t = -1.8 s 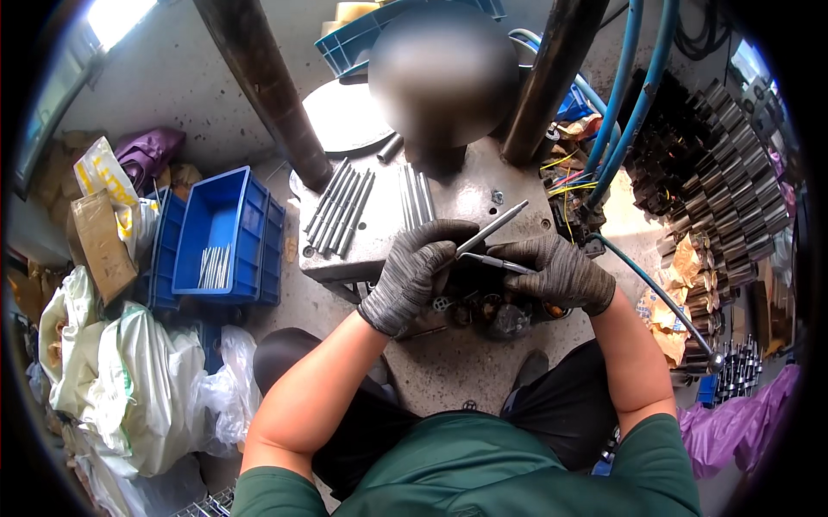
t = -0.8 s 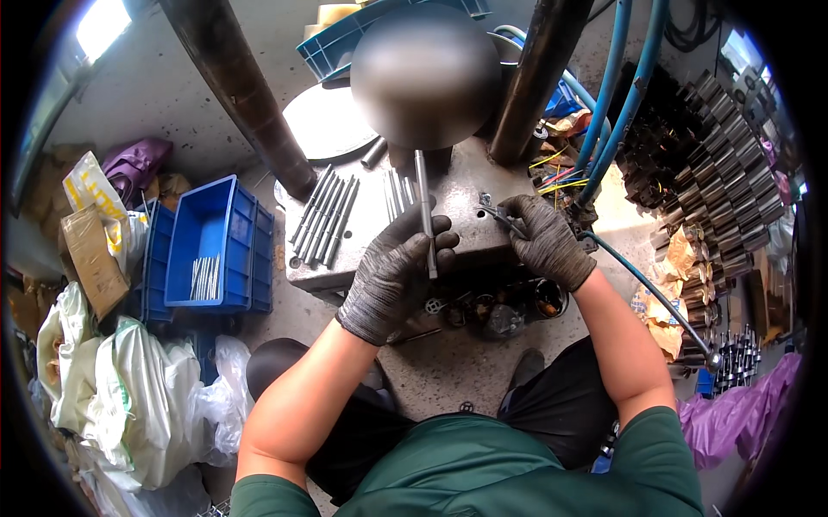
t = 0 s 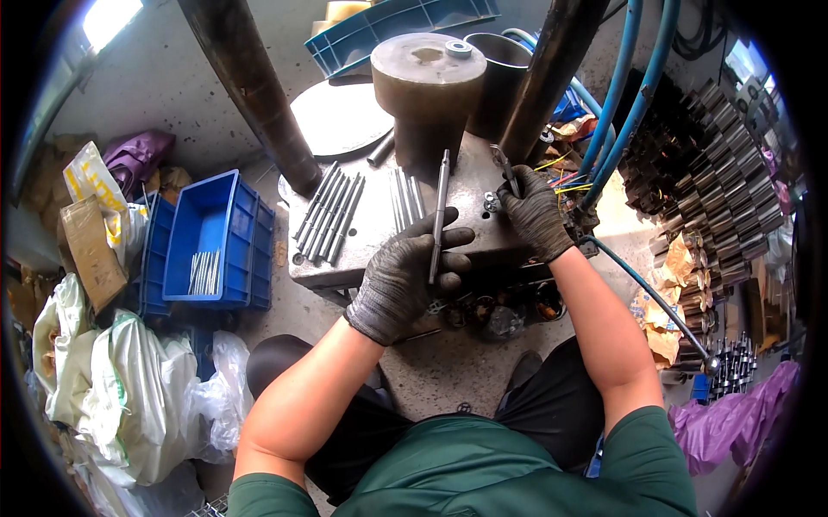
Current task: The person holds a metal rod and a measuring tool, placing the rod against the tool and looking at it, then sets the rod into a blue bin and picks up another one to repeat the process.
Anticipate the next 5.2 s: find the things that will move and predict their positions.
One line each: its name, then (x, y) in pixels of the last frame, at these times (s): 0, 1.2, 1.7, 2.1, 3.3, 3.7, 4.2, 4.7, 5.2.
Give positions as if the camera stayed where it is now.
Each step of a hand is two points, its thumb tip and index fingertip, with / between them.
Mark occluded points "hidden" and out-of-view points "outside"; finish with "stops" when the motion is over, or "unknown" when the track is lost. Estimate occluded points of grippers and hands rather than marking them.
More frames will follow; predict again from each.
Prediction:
metal circlip pliers: (507, 172) (497, 213) (473, 240) (472, 244) (494, 264) (491, 265) (489, 272) (506, 262) (513, 264)
steel rod: (440, 217) (444, 223) (403, 225) (406, 226) (469, 249) (463, 250) (441, 257) (328, 185) hidden
left hand: (427, 235)/(450, 214) (463, 244)/(462, 248) (429, 238)/(423, 237) (432, 239)/(426, 240) (454, 259)/(464, 241) (453, 250)/(460, 249) (438, 242)/(460, 246) (350, 226)/(337, 198) (321, 248)/(327, 198)
right hand: (502, 190)/(506, 177) (481, 250)/(486, 214) (505, 255)/(490, 223) (500, 256)/(487, 227) (516, 281)/(501, 248) (513, 287)/(493, 253) (507, 303)/(482, 267) (516, 295)/(497, 267) (523, 299)/(501, 270)

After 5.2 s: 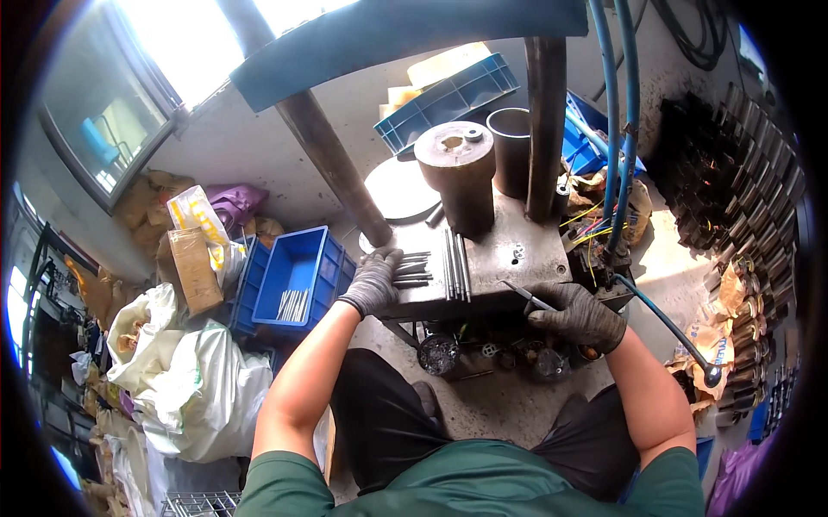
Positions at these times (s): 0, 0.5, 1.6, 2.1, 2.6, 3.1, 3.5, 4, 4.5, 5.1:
metal circlip pliers: (525, 293) (543, 281) (564, 301) (575, 311) (605, 313) (598, 317) (597, 316) (595, 318) (597, 320) (603, 323)
bunch of steel rods: (404, 270) (399, 305) (364, 251) (292, 254) (293, 285) (299, 303) (294, 307) (296, 315) (302, 311) (304, 311)
left hand: (392, 288)/(398, 250) (401, 316)/(408, 283) (383, 249)/(374, 238) (310, 253)/(305, 253) (298, 307)/(299, 302) (307, 317)/(308, 315) (291, 317)/(295, 317) (300, 313)/(295, 309) (298, 311)/(301, 306) (294, 294)/(297, 283)
right hand: (531, 321)/(518, 300) (546, 307)/(542, 291) (567, 319)/(563, 302) (577, 328)/(571, 311) (609, 328)/(606, 316) (596, 331)/(596, 322) (597, 331)/(596, 319) (595, 331)/(595, 320) (594, 332)/(594, 319) (605, 336)/(604, 324)

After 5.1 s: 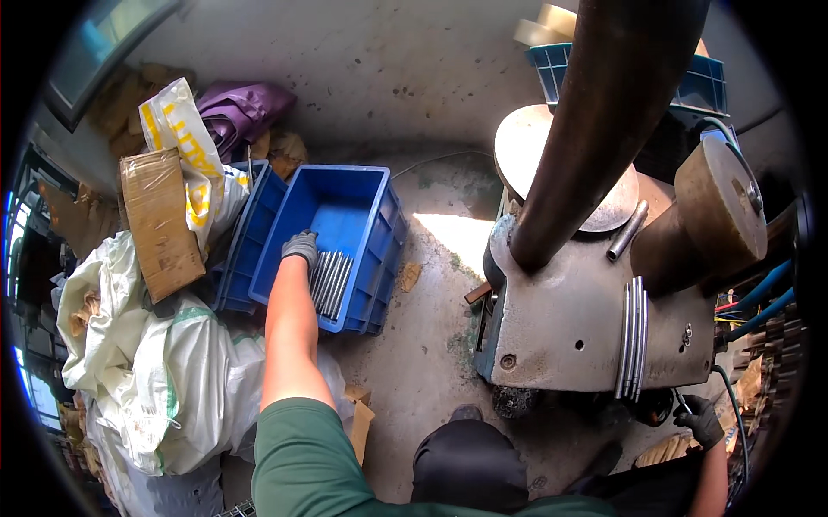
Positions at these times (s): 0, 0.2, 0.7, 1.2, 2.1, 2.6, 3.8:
metal circlip pliers: (682, 402) (682, 402) (675, 406) (668, 422) (682, 323) (686, 330) (721, 323)
steel rod: hidden hidden (624, 338) (624, 338) (624, 338) (612, 335) (651, 322)
left hand: (311, 250)/(316, 233) (311, 254)/(316, 241) (340, 250)/(335, 246) (337, 261)/(338, 254) (584, 319)/(584, 272) (568, 325)/(569, 299) (614, 296)/(615, 288)
right hand: (680, 419)/(680, 400) (681, 417)/(680, 400) (672, 422)/(670, 407) (670, 443)/(671, 417) (682, 336)/(686, 325) (686, 342)/(691, 330) (699, 337)/(706, 323)

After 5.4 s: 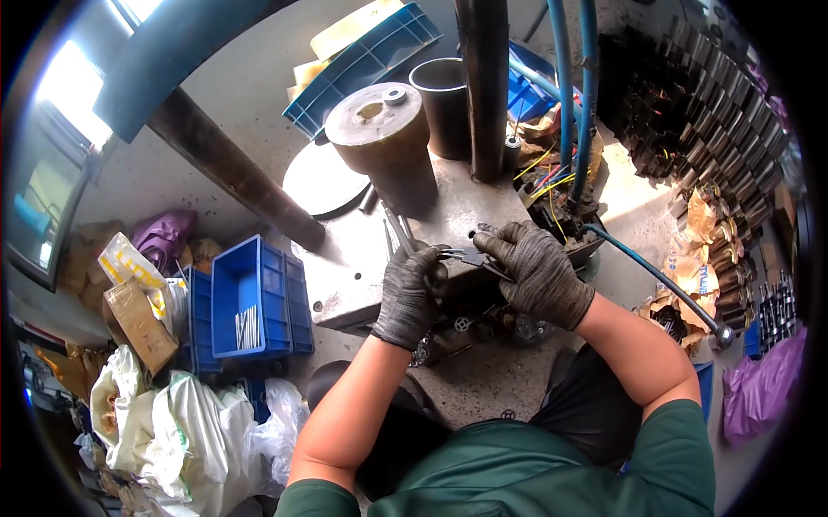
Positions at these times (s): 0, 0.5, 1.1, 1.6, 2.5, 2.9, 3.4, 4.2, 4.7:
metal circlip pliers: (472, 257) (497, 226) (504, 254) (474, 287) (485, 273) (484, 265) (480, 279) (492, 236) (465, 264)
steel rod: (405, 244) (427, 240) (452, 261) (455, 264) (389, 230) (381, 231) (378, 247) (431, 245) (394, 247)
left hand: (433, 252)/(426, 250) (425, 259)/(436, 254) (440, 277)/(441, 261) (430, 285)/(450, 265) (393, 250)/(394, 217) (373, 257)/(394, 225) (380, 259)/(405, 234) (453, 263)/(456, 265) (421, 257)/(424, 259)
right hand: (500, 277)/(482, 239) (516, 246)/(503, 218) (524, 276)/(503, 245) (496, 310)/(468, 283) (499, 287)/(485, 261) (497, 277)/(493, 252) (490, 278)/(490, 265) (472, 270)/(470, 247) (495, 275)/(470, 247)

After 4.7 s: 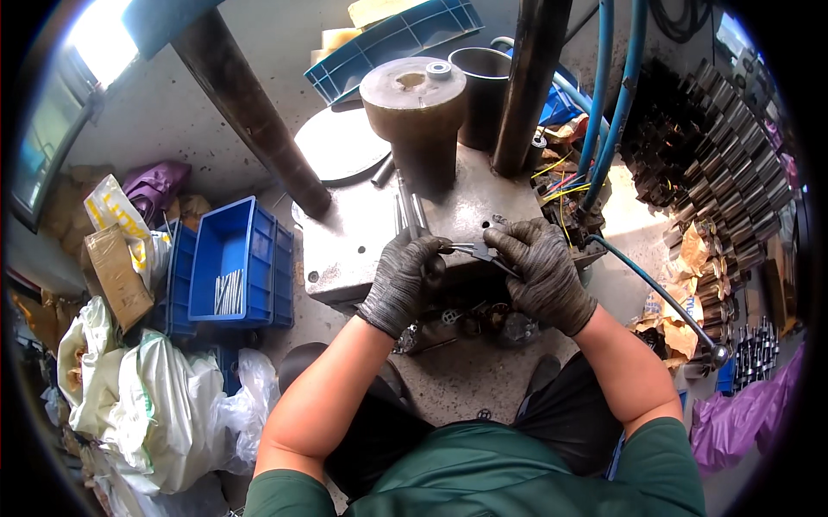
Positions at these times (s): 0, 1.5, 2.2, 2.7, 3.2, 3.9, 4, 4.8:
metal circlip pliers: (481, 252) (501, 269) (512, 242) (510, 238) (514, 239) (506, 248) (508, 231) (533, 186)
steel rod: (411, 222) (471, 258) (391, 229) (332, 222) (330, 236) stops
steel rod: (397, 217) (397, 217) (397, 217) (397, 217) (378, 231) (352, 218) (358, 216) (440, 205)
left hand: (435, 238)/(437, 241) (462, 261)/(471, 258) (395, 247)/(399, 221) (349, 238)/(344, 226) (384, 241)/(374, 220) (369, 221)/(371, 202) (374, 221)/(376, 201) (465, 225)/(468, 216)
right hand: (509, 267)/(490, 235) (520, 292)/(503, 262) (517, 273)/(511, 257) (529, 253)/(517, 230) (527, 252)/(520, 229) (509, 254)/(513, 243) (509, 244)/(515, 234) (516, 206)/(523, 193)

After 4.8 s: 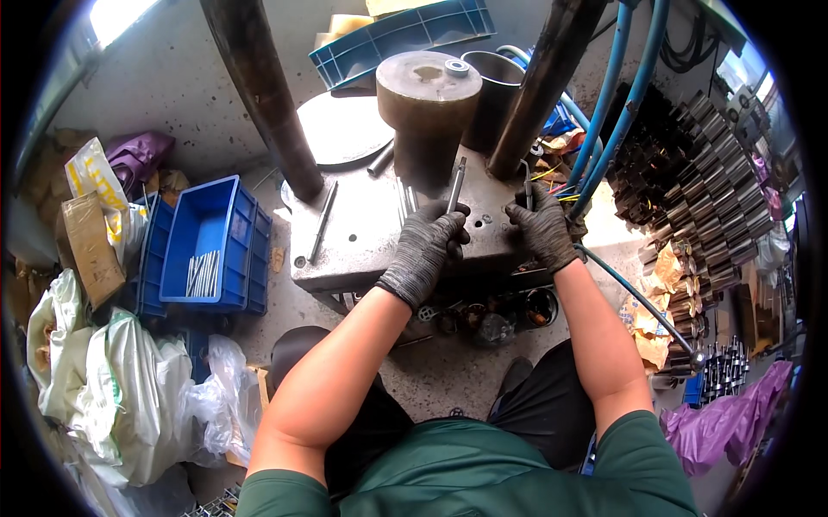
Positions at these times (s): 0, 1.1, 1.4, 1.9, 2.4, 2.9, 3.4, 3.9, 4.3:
metal circlip pliers: (528, 191) (497, 215) (478, 237) (486, 232) (518, 226) (496, 249) (478, 264) (475, 263) (498, 257)
steel rod: (454, 198) (455, 212) (447, 211) (467, 206) (492, 225) (498, 237) (497, 237) (492, 235) (462, 217)
left hand: (463, 221)/(466, 214) (444, 219)/(441, 219) (435, 222)/(433, 223) (435, 221)/(445, 228) (443, 242)/(445, 232) (439, 241)/(452, 232) (438, 253)/(461, 235) (432, 248)/(455, 228) (408, 221)/(433, 202)
right hand: (509, 209)/(516, 198) (507, 258)/(502, 213) (512, 256)/(491, 221) (509, 251)/(497, 220) (526, 248)/(519, 219) (508, 274)/(495, 243) (496, 288)/(479, 258) (491, 283)/(474, 250) (499, 282)/(491, 263)

